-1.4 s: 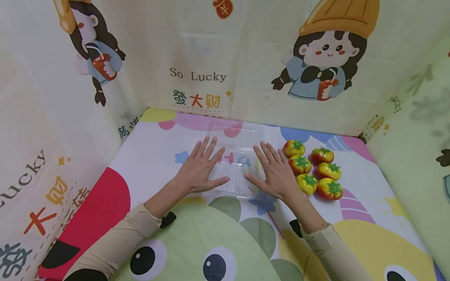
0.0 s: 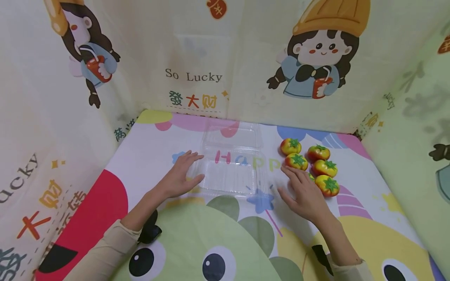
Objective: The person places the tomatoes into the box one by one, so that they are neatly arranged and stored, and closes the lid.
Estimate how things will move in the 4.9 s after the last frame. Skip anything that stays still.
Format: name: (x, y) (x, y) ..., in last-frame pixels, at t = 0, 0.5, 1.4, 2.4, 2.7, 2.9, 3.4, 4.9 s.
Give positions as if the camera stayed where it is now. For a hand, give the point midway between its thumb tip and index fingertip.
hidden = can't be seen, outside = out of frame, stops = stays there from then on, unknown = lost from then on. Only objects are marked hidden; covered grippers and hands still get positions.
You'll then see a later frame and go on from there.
red and yellow tomato: (308, 179) (308, 179) (299, 181) (296, 177) (295, 174) (293, 172) (287, 167) (254, 155)
left hand: (202, 168) (204, 163) stops
right hand: (281, 182) (294, 186) (296, 188) (294, 182) (291, 179) (289, 177) (284, 172) (252, 158)

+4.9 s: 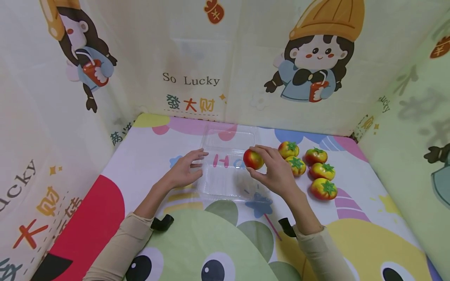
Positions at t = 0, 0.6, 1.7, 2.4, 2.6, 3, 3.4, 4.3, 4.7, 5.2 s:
red and yellow tomato: (254, 159) (239, 158) (221, 163) (216, 164) stops
right hand: (250, 161) (234, 160) (216, 162) (211, 164) (210, 163) (210, 163) (209, 164) (209, 166) (215, 165) (229, 165)

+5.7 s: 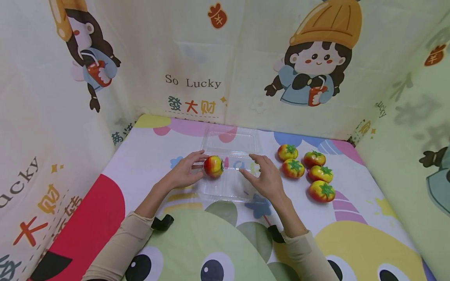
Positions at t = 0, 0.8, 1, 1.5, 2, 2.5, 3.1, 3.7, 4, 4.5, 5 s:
red and yellow tomato: (293, 169) (293, 169) (293, 169) (292, 166) (292, 166) (292, 168) (293, 168) (289, 165) (285, 164) (278, 162) (271, 160)
right hand: (245, 165) (269, 161) (273, 162) (283, 162) (288, 162) (289, 167) (290, 168) (287, 164) (283, 162) (276, 161) (268, 160)

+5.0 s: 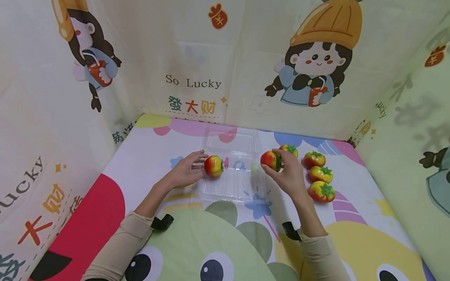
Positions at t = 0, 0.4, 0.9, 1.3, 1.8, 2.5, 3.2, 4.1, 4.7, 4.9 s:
red and yellow tomato: (271, 161) (267, 162) (258, 164) (248, 166) (239, 169) (226, 177) (219, 182) (212, 184) stops
right hand: (269, 160) (264, 161) (255, 163) (245, 165) (235, 169) (222, 177) (214, 183) (209, 184) (216, 181) (221, 179)

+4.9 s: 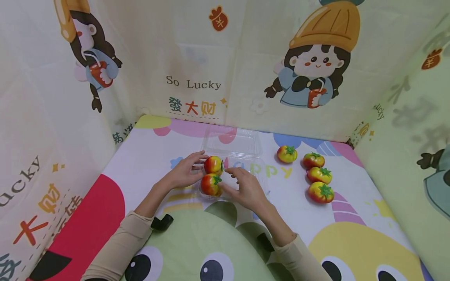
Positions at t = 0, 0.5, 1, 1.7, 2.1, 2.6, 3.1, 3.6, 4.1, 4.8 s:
right hand: (221, 179) (235, 174) (248, 168) (265, 160) (271, 158) (279, 155) stops

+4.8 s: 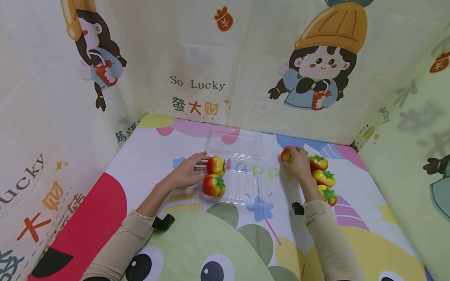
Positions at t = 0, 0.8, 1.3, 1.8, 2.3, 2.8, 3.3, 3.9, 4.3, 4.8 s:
red and yellow tomato: (289, 156) (290, 157) (289, 158) (289, 158) (286, 158) (283, 158) (278, 157) (269, 157) (259, 159) (249, 163)
right hand: (285, 156) (286, 157) (287, 158) (287, 157) (284, 157) (281, 157) (275, 157) (266, 157) (256, 158) (246, 162)

